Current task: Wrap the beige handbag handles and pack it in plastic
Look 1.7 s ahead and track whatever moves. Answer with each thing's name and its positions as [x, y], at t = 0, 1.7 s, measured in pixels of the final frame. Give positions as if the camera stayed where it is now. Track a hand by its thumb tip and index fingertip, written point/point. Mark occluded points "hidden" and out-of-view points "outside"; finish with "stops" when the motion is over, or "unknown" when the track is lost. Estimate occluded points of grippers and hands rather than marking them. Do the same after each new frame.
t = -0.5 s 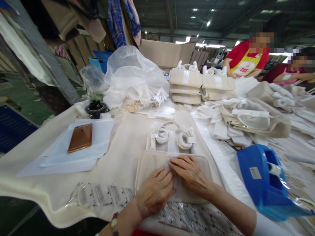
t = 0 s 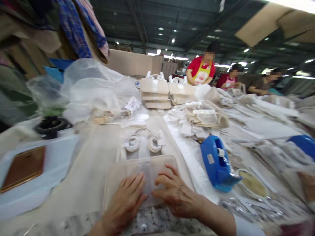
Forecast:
right hand: [163, 197]/[153, 195] [214, 213]/[204, 219]

